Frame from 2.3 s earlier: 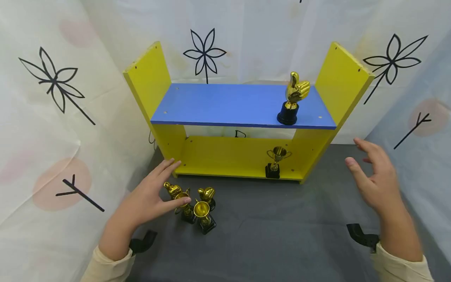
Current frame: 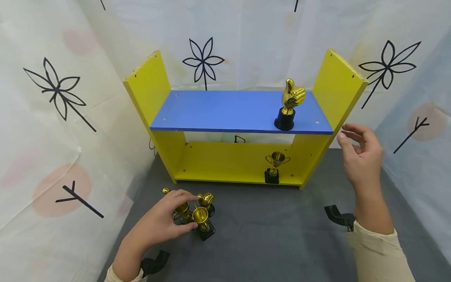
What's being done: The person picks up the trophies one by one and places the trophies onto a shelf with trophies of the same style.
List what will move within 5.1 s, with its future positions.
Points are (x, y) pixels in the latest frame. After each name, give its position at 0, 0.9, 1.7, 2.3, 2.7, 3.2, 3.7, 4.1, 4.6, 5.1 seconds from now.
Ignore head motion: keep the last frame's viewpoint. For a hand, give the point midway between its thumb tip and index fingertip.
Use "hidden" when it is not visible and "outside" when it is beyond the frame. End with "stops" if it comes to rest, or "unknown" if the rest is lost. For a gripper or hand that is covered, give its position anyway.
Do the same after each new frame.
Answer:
gold two-handled cup trophy with black base: (202, 220) (202, 220) (202, 220) (202, 220) (202, 220) (202, 220) (203, 219) (205, 219) (208, 219) (214, 217)
left hand: (197, 216) (200, 220) (200, 219) (202, 220) (205, 220) (205, 218) (207, 218) (208, 219) (211, 219) (217, 217)
right hand: (344, 127) (339, 122) (336, 117) stops

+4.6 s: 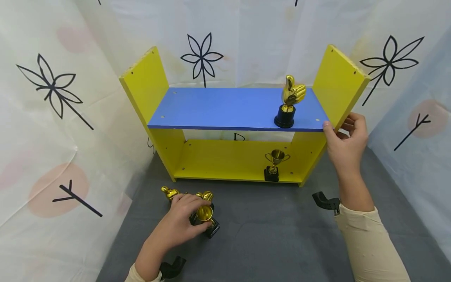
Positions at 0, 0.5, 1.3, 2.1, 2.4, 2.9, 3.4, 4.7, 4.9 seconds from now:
gold two-handled cup trophy with black base: (207, 218) (213, 216) (229, 208) (234, 198) (234, 196) (235, 193) (235, 191) (236, 184) (236, 182)
left hand: (210, 218) (217, 216) (233, 207) (238, 197) (238, 195) (239, 192) (240, 189) (241, 181) (241, 179)

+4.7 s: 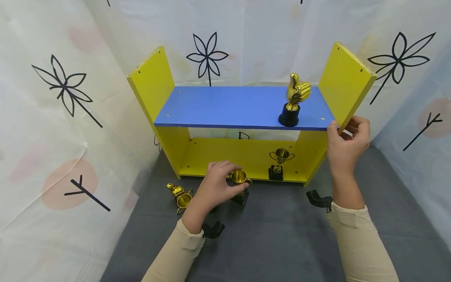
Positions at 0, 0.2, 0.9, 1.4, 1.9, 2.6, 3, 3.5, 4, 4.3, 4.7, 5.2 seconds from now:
gold two-handled cup trophy with black base: (240, 182) (240, 180) (238, 176) (240, 174) (240, 171) (240, 168) (241, 167) (241, 166) (241, 163) stops
left hand: (245, 179) (245, 177) (243, 173) (244, 170) (244, 167) (245, 164) (245, 164) (245, 162) (245, 158) (245, 157) (245, 156) (245, 153)

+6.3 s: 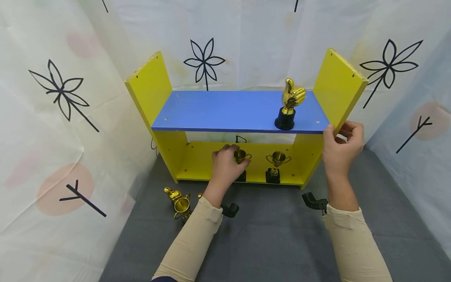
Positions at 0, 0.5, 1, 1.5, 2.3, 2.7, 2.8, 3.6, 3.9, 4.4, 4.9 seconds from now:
left hand: (244, 154) (241, 155) (236, 159) (229, 161) (223, 163) (220, 166) (220, 167) (217, 173) (216, 174) (213, 178) (207, 184)

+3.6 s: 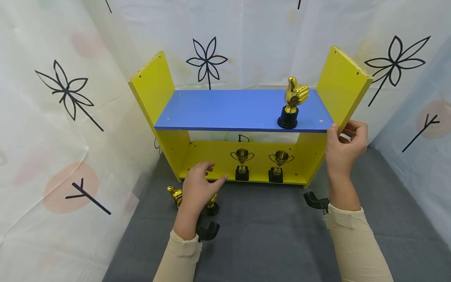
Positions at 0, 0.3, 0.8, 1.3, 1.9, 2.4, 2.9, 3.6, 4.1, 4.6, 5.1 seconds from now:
left hand: (220, 172) (219, 173) (215, 177) (209, 183) (203, 189) (200, 193) (195, 196) (192, 199) stops

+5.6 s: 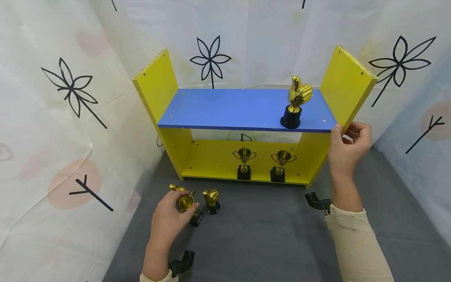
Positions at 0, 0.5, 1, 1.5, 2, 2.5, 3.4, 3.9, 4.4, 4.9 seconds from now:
gold two-handled cup trophy with black base: (187, 206) (188, 207) (188, 207) (189, 206) (190, 205) (190, 201) (192, 195) (195, 191) (197, 186) (199, 183)
left hand: (193, 201) (192, 201) (191, 202) (191, 203) (192, 200) (193, 196) (195, 191) (198, 187) (200, 185) (201, 182)

